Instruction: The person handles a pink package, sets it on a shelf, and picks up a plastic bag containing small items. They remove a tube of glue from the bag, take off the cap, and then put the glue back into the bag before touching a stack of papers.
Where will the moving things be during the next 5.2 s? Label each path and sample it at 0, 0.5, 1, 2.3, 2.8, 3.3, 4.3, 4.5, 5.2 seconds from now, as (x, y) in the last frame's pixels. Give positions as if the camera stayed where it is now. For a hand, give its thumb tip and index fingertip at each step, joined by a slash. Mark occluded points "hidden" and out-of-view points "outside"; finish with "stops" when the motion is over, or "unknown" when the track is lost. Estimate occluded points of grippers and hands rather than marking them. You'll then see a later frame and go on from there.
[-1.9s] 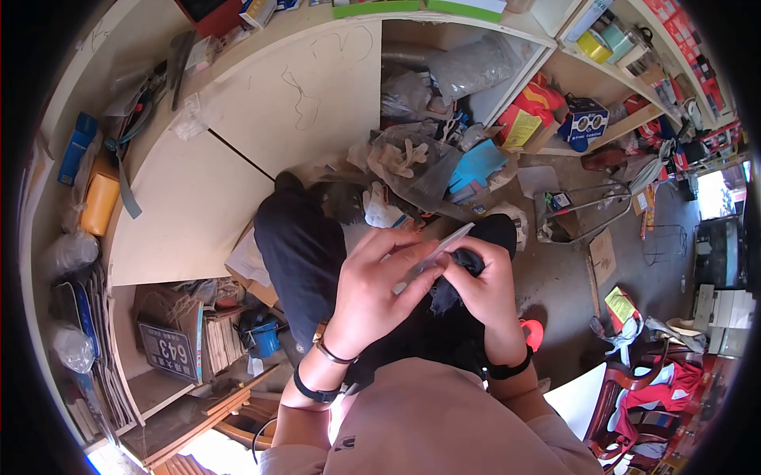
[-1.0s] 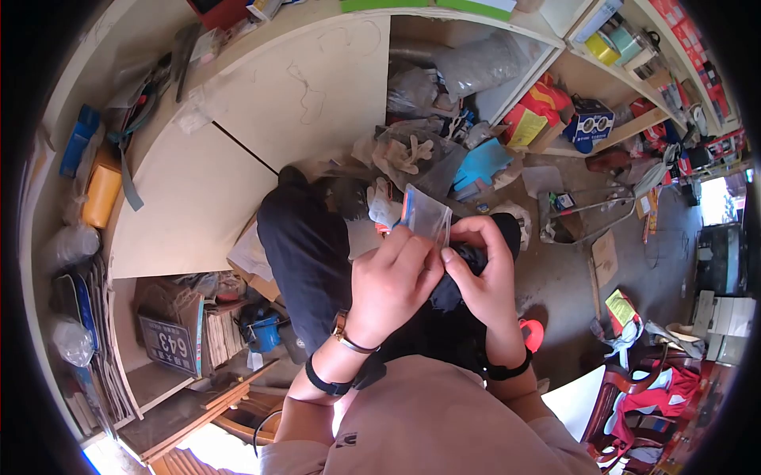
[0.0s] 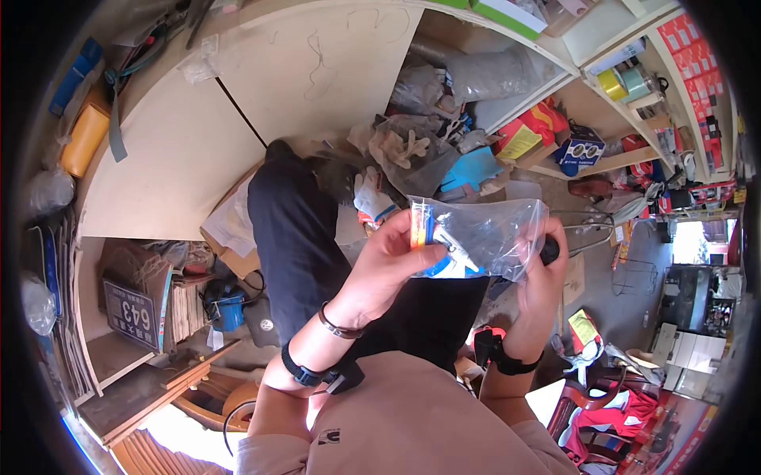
clear zip bag with small tools: (476, 239) (471, 244) (462, 239) (472, 252) (472, 247) (447, 298) (448, 304) (456, 306) (443, 278)
B-7000 glue tube: (453, 247) (458, 234) (458, 224) (468, 238) (481, 246) (507, 261) (519, 281) (488, 291) (490, 250)
small white glue cap: hidden hidden hidden hidden hidden hidden (530, 231) (478, 244) (458, 244)
black cloth: (547, 251) (532, 256) (516, 262) (535, 267) (543, 267) (552, 270) (539, 294) (514, 297) (517, 282)
left hand: (441, 251)/(445, 222) (440, 241)/(442, 214) (449, 242)/(452, 220) (450, 255)/(447, 240) (446, 249)/(409, 181) (453, 253)/(464, 234) (457, 254)/(464, 265) (474, 255)/(487, 225) (451, 241)/(458, 237)
right hand: (521, 243)/(534, 226) (485, 282)/(495, 244) (473, 261)/(485, 237) (502, 246)/(509, 235) (505, 249)/(509, 237) (545, 246)/(537, 235) (525, 273)/(510, 263) (487, 279)/(476, 268) (512, 250)/(500, 242)

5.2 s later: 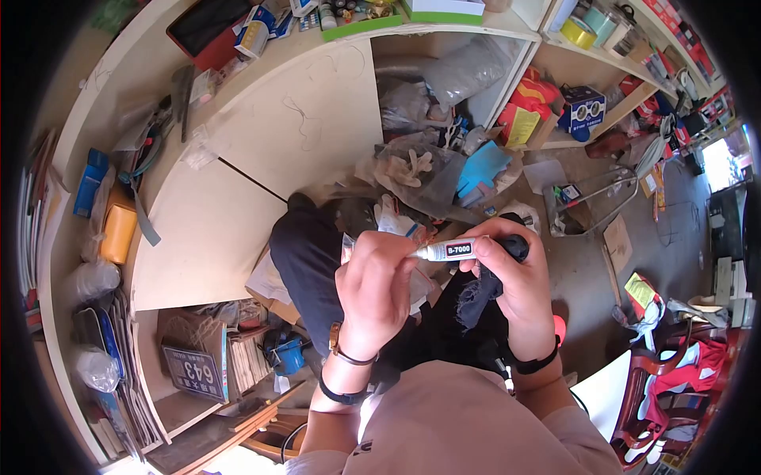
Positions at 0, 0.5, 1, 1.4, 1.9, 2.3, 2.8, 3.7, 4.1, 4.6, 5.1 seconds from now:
clear zip bag with small tools: (410, 285) (416, 296) (344, 285) (380, 346) (337, 286) (377, 327) (386, 332) (361, 342) (380, 356) (396, 364) (393, 361)
B-7000 glue tube: (454, 249) (454, 249) (445, 309) (439, 286) (435, 266) (430, 257) (445, 261) (493, 254) (445, 289) (451, 334) (447, 306)
small white glue cap: (417, 253) (417, 253) hidden hidden hidden hidden (406, 260) (377, 272) (395, 289) (423, 313) (410, 307)
black cloth: (490, 273) (489, 269) (468, 295) (463, 284) (462, 271) (466, 267) (476, 278) (509, 271) (480, 297) (475, 302) (470, 317)
left hand: (413, 252)/(411, 247) (415, 250)/(413, 252) (420, 321)/(433, 303) (420, 297)/(413, 290) (420, 282)/(419, 256) (421, 272)/(407, 246) (403, 250)/(397, 274) (376, 281)/(385, 263) (398, 296)/(406, 277) (438, 326)/(436, 307) (431, 316)/(426, 299)
right hand: (474, 244)/(464, 239) (471, 243)/(465, 235) (459, 318)/(448, 312) (434, 299)/(434, 280) (434, 281)/(436, 258) (434, 269)/(437, 249) (439, 268)/(440, 247) (471, 269)/(471, 245) (434, 304)/(429, 279) (429, 314)/(427, 286) (422, 317)/(428, 286)

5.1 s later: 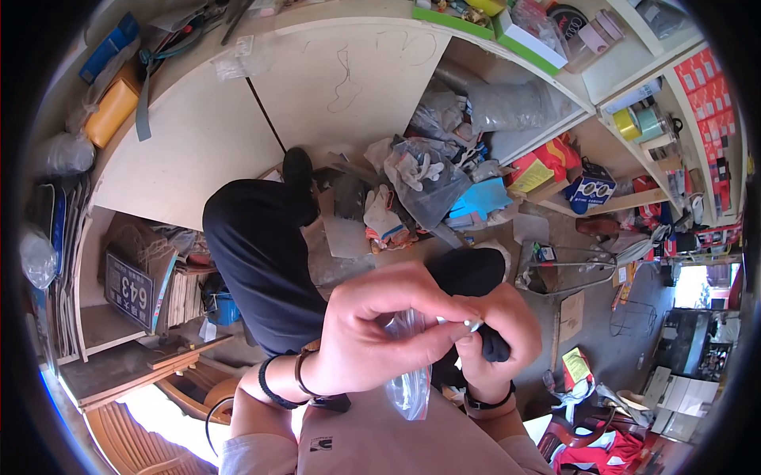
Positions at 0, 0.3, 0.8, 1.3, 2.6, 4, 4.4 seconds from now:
clear zip bag with small tools: (408, 370) (399, 371) (404, 375) (410, 376) hidden (387, 359) (379, 355)
B-7000 glue tube: (471, 328) (466, 324) (468, 327) hidden hidden (470, 316) (455, 305)
small white glue cap: (444, 319) (445, 322) (446, 326) (448, 329) hidden (442, 299) (434, 298)
black cloth: (491, 344) (490, 348) (492, 345) (497, 338) (497, 340) (482, 332) (487, 328)
right hand: (441, 331)/(458, 302) (437, 331)/(460, 305) (441, 336)/(455, 310) (452, 332)/(453, 315) (452, 333)/(453, 318) (463, 325)/(450, 307) (445, 317)/(457, 290)

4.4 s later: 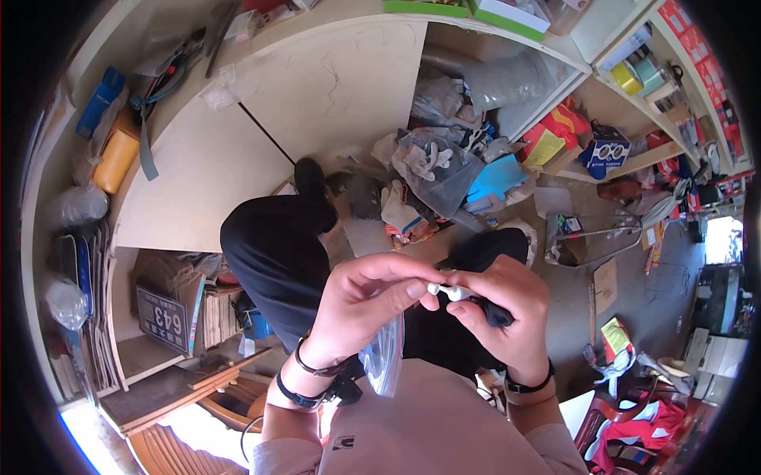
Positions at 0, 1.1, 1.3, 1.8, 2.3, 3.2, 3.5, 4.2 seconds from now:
clear zip bag with small tools: (383, 350) (396, 328) (393, 335) (382, 337) (368, 332) (365, 323) (361, 333) (379, 323)
B-7000 glue tube: (457, 293) (448, 282) (443, 277) (431, 287) (421, 296) (423, 291) (422, 295) (436, 286)
small white glue cap: (433, 289) (434, 274) hidden hidden hidden (393, 277) (398, 283) (409, 274)
black cloth: (492, 313) (486, 298) (469, 298) (466, 293) (462, 309) (471, 314) (457, 325) (465, 303)
left hand: (421, 288)/(438, 273) (433, 280)/(437, 273) (426, 273)/(412, 287) (431, 295)/(423, 295) (403, 281)/(398, 295) (384, 265)/(386, 291) (398, 270)/(389, 299) (405, 266)/(394, 287)
right hand: (448, 307)/(456, 278) (442, 301)/(454, 285) (442, 288)/(455, 270) (433, 303)/(435, 308) (440, 305)/(447, 299) (439, 301)/(450, 298) (437, 305)/(448, 297) (433, 297)/(435, 289)

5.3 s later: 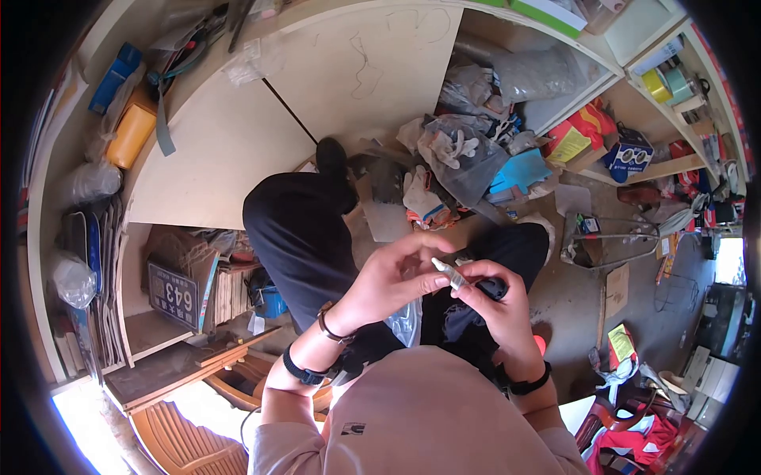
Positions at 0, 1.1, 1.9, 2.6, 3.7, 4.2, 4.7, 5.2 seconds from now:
clear zip bag with small tools: (404, 318) (448, 291) (525, 257) (510, 241) (502, 257) (502, 254) (470, 280) (521, 251)
B-7000 glue tube: (457, 280) (484, 299) (563, 255) (564, 231) (513, 260) (488, 258) hidden hidden
small white glue cap: (439, 264) (521, 303) (599, 259) (598, 240) hidden hidden hidden hidden
black cloth: (478, 299) (511, 315) (599, 277) (597, 250) (580, 272) (579, 278) (547, 284) (554, 288)
left hand: (443, 269)/(443, 268) (440, 286)/(445, 226) (509, 236)/(521, 196) (468, 257)/(488, 239) (453, 277)/(473, 248) (456, 277)/(453, 221) (468, 259)/(471, 247) (500, 281)/(508, 257)
right hand: (456, 289)/(457, 275) (475, 306)/(477, 282) (569, 257)/(575, 236) (571, 238)/(576, 222) (558, 272)/(550, 241) (546, 280)/(554, 233) (503, 294)/(516, 242) (555, 255)/(553, 252)

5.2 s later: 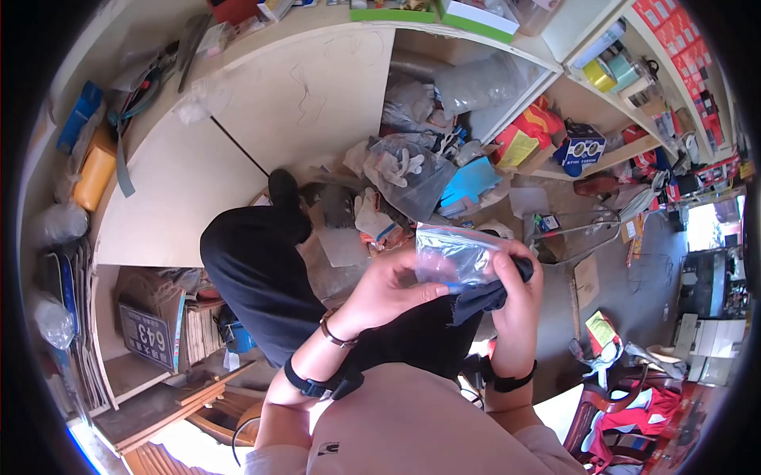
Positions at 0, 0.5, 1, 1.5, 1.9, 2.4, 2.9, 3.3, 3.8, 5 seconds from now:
clear zip bag with small tools: (458, 258) (445, 257) (561, 338) (594, 373) (587, 390) (489, 315) (464, 309) (463, 308) (463, 292) (537, 444)
black cloth: (497, 289) (494, 290) (543, 315) (560, 337) (564, 355) (558, 346) (553, 334) (542, 331) (525, 328) (512, 404)
left hand: (441, 289)/(446, 265) (429, 249)/(434, 244) (517, 297)/(513, 296) (542, 335)/(531, 328) (531, 333)/(526, 322) (516, 323)/(522, 319) (515, 314)/(521, 311) (515, 308)/(519, 305) (507, 303)/(515, 301) (442, 248)/(446, 246)
right hand: (492, 257)/(491, 254) (484, 286)/(489, 277) (544, 313)/(545, 304) (564, 337)/(563, 330) (568, 355)/(567, 348) (557, 332)/(554, 329) (543, 323)/(542, 320) (532, 320)/(534, 316) (519, 321)/(531, 323) (526, 408)/(521, 407)

